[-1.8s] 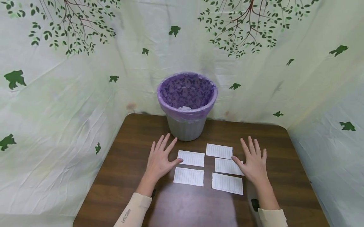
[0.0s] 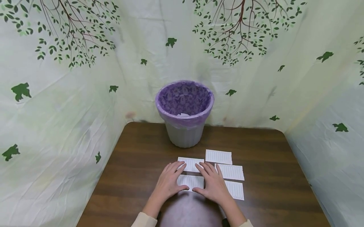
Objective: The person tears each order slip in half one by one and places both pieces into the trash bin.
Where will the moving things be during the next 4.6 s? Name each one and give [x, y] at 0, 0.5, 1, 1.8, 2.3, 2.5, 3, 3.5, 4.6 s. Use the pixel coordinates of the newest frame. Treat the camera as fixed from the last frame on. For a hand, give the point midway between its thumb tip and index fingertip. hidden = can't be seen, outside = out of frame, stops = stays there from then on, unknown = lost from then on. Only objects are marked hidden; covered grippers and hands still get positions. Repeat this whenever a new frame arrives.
left hand: [182, 176] [183, 178] [184, 181] [186, 182] [186, 182] [186, 182] [186, 182] [186, 185] [187, 174]

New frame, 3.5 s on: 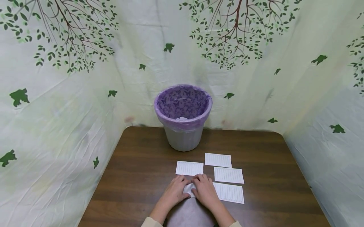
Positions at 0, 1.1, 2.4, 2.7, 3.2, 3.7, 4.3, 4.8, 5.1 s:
white lined paper slip: [189, 189] [192, 188] [198, 177] [200, 176] [201, 172] [189, 172] [182, 145] [181, 123] [181, 114]
left hand: [185, 189] [186, 178] [191, 167] [194, 168] [193, 169] [183, 162] [177, 136] [176, 112] [174, 102]
right hand: [187, 185] [188, 178] [194, 166] [195, 165] [201, 162] [204, 159] [199, 134] [190, 114] [187, 103]

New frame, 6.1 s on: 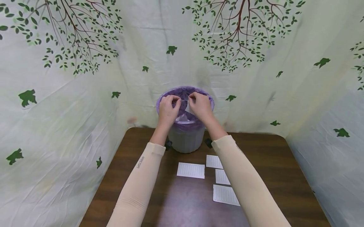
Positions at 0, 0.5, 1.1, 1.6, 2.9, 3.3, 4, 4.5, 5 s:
white lined paper slip: [226, 195] [226, 195] [226, 195] [226, 195] [226, 195] [226, 195] [226, 195] [237, 199] [236, 199]
left hand: [175, 100] [175, 103] [180, 121] [189, 138] [207, 171] [213, 181] [222, 191] [223, 194] [223, 194]
right hand: [184, 97] [185, 101] [193, 117] [205, 131] [222, 176] [223, 187] [226, 194] stops

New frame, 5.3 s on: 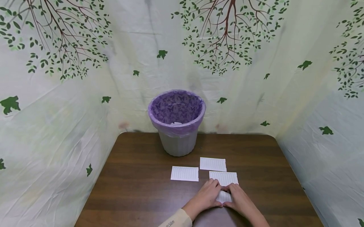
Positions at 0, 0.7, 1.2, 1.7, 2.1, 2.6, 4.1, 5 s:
white lined paper slip: [225, 197] [225, 194] [222, 195] [218, 191] [213, 185] [212, 185] [201, 184] [187, 162]
left hand: [216, 197] [219, 191] [217, 187] [213, 182] [208, 179] [207, 179] [200, 176] [184, 155]
right hand: [218, 196] [218, 196] [219, 188] [216, 183] [210, 179] [208, 179] [215, 179] [204, 157]

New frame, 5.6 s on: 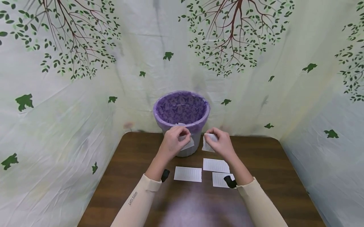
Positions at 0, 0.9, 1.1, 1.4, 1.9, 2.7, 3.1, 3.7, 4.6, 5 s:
white lined paper slip: [188, 143] [183, 120] [181, 118] [179, 115] [179, 112] hidden hidden hidden hidden hidden
left hand: [184, 135] [179, 110] [178, 106] [175, 103] [173, 102] [178, 110] [181, 123] [182, 140] [182, 158] [182, 164]
right hand: [200, 136] [188, 107] [186, 105] [185, 104] [185, 105] [187, 111] [194, 120] [199, 141] [189, 158] [189, 163]

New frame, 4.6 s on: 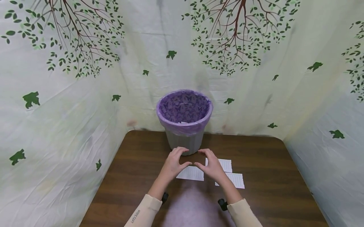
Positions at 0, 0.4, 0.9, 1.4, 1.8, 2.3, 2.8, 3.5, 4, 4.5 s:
left hand: [185, 157] [184, 163] [185, 168] [184, 170] [184, 171] [184, 171] [185, 173] [185, 176] [188, 172] [188, 166]
right hand: [191, 157] [191, 162] [190, 168] [187, 170] [187, 170] [186, 171] [186, 171] [186, 171] [188, 169] [188, 170]

